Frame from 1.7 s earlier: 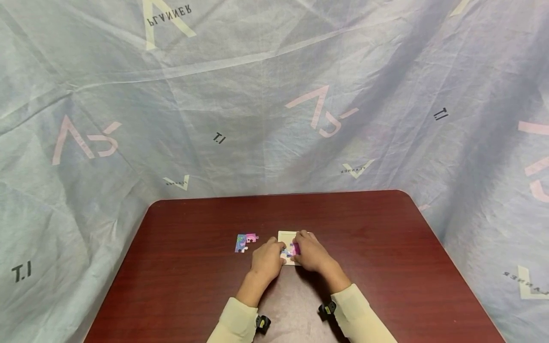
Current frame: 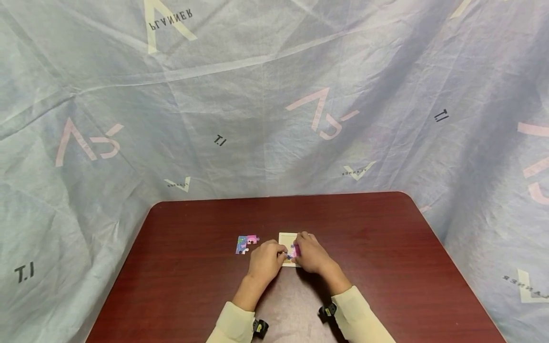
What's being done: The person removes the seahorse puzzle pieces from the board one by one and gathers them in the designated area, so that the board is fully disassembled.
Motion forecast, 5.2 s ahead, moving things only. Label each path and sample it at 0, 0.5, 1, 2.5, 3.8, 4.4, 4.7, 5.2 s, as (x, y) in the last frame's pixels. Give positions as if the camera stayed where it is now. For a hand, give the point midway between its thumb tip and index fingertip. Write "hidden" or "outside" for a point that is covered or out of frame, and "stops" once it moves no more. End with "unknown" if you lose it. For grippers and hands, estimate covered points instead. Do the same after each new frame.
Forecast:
blue and beige corner puzzle piece: (287, 255) (286, 257) (283, 259) (261, 257) (244, 258) stops
left hand: (289, 255) (290, 257) (287, 257) (266, 253) (247, 251) stops

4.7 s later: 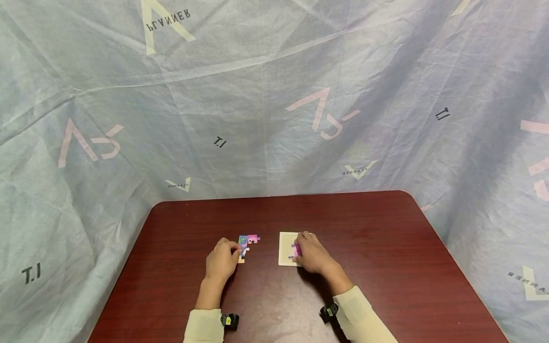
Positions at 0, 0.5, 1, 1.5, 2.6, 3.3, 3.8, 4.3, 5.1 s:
left hand: (244, 251) (244, 252) (244, 252) (246, 255) (245, 256) (245, 256) (248, 253) (259, 252) (284, 256)

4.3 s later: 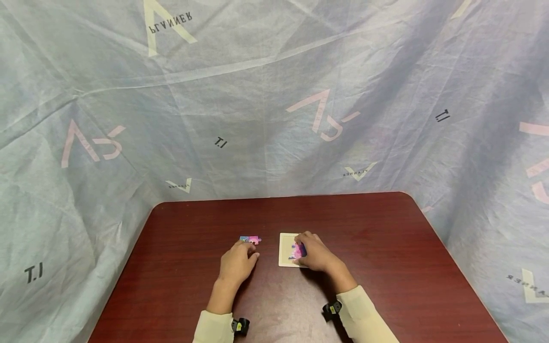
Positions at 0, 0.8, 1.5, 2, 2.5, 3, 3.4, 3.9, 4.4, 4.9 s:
left hand: (259, 253) (284, 256) (296, 253) stops

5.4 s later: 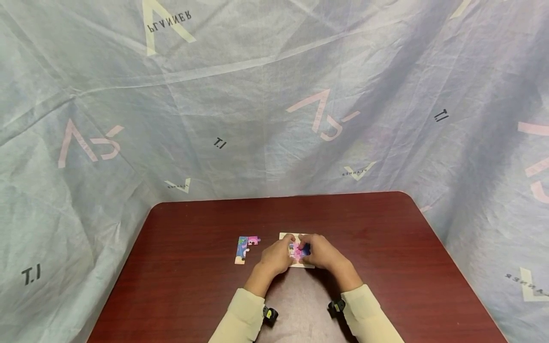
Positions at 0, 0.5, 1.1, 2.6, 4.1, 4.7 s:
pink seahorse puzzle piece: (295, 250) (296, 250) (297, 250) (294, 250) (281, 250) (268, 247)
left hand: (298, 251) (299, 251) (300, 252) (295, 247) (285, 247) (272, 242)

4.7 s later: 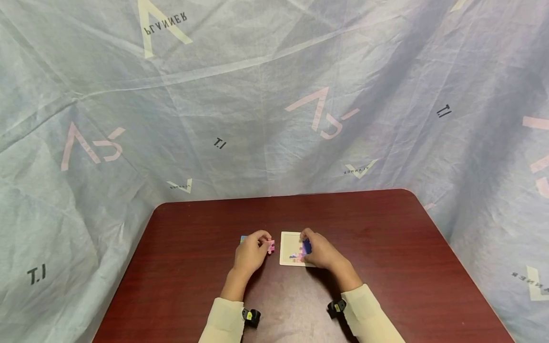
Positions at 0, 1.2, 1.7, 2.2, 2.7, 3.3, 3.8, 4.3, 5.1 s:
pink seahorse puzzle piece: (269, 247) (255, 245) (253, 246) (254, 248) (254, 248) (255, 248) (255, 250) (255, 250) hidden
left hand: (273, 241) (258, 239) (257, 238) (257, 239) (257, 239) (258, 242) (258, 245) (257, 245) (267, 243)

